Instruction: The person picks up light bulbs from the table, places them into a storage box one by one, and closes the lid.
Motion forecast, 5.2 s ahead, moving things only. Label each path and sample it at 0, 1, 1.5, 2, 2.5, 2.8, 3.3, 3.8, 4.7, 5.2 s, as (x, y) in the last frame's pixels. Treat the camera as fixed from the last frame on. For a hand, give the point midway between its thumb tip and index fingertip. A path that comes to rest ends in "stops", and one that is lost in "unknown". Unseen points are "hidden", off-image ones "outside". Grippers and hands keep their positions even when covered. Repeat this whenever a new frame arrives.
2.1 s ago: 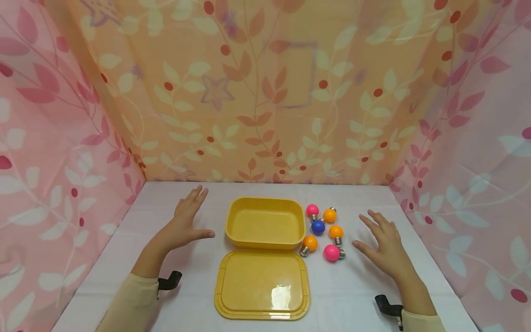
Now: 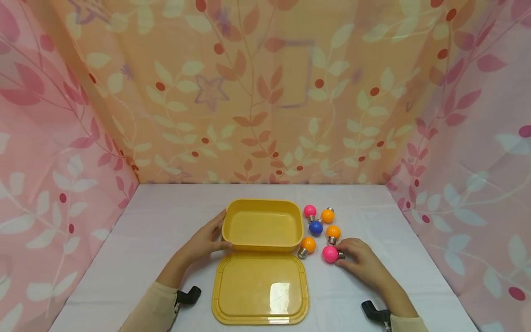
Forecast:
pink light bulb: (331, 255) (335, 241) (328, 234) (312, 222) (294, 207) (279, 199) (256, 199) (241, 205) (245, 214) (245, 214)
right hand: (334, 258) (340, 245) (335, 236) (319, 225) (299, 208) (284, 199) (259, 197) (243, 202) (263, 197) (285, 212)

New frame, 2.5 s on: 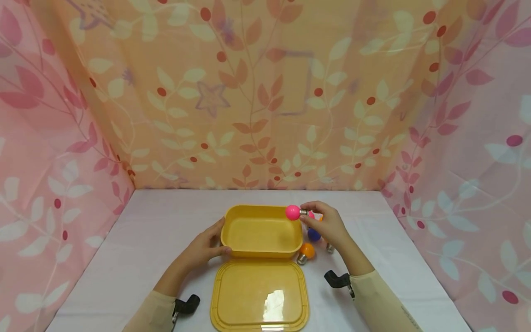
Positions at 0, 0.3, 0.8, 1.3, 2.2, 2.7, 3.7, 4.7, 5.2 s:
pink light bulb: (294, 212) (279, 204) (255, 204) (240, 210) (245, 219) stops
right hand: (299, 213) (284, 204) (259, 202) (242, 207) (263, 202) (286, 218) (318, 225) (333, 236) (332, 238)

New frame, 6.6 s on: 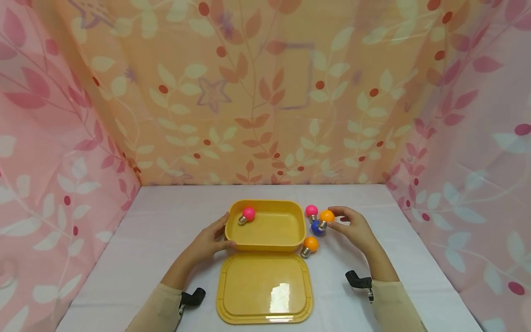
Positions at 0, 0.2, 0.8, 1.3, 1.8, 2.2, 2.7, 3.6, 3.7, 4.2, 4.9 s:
orange light bulb: (327, 218) (321, 214) (302, 204) (283, 201) (268, 203) (263, 207) (261, 218) stops
right hand: (326, 216) (321, 213) (302, 203) (280, 200) (265, 203) (260, 208) (262, 208) (288, 223) (290, 224) (294, 224) (319, 219)

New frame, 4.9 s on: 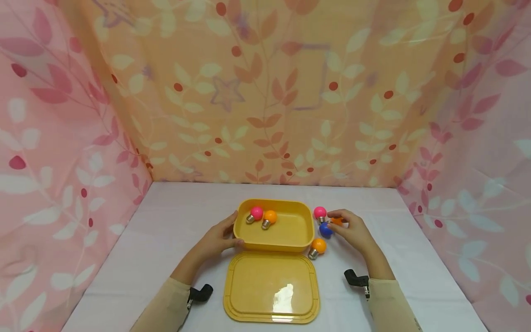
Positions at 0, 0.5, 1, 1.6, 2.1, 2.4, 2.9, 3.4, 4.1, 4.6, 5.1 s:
blue light bulb: (326, 230) (326, 230) (327, 230) (327, 229) (328, 222) (326, 220) (319, 216) (304, 210) (289, 205) (288, 210) (285, 215)
right hand: (328, 221) (329, 227) (326, 230) (326, 231) (328, 223) (326, 221) (318, 218) (303, 210) (288, 205) (287, 210) (293, 208)

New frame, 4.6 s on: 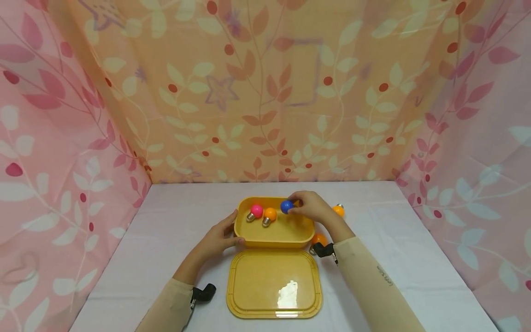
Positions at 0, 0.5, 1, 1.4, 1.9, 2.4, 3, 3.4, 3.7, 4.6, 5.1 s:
orange light bulb: (339, 211) (339, 211) (339, 211) (339, 211) (339, 211) (339, 211) (338, 212) (338, 211) (338, 211) (344, 201) (341, 197)
right hand: (286, 207) (293, 205) (303, 215) (310, 220) (333, 208) (341, 208) (339, 212) (339, 212) (340, 212) (346, 202) (343, 199)

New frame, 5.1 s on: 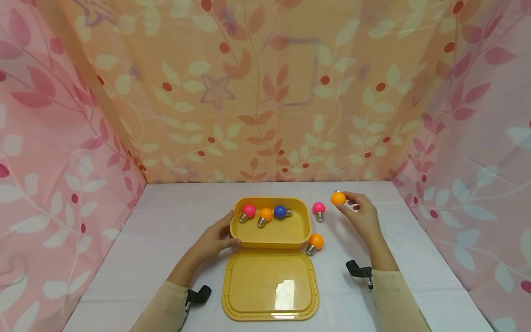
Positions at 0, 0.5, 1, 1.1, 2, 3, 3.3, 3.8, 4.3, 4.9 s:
orange light bulb: (338, 198) (324, 200) (311, 206) (308, 207) (285, 214) (276, 237) stops
right hand: (340, 199) (325, 200) (312, 207) (309, 209) (285, 215) (280, 215) (288, 215) (300, 224) (308, 224) (316, 226)

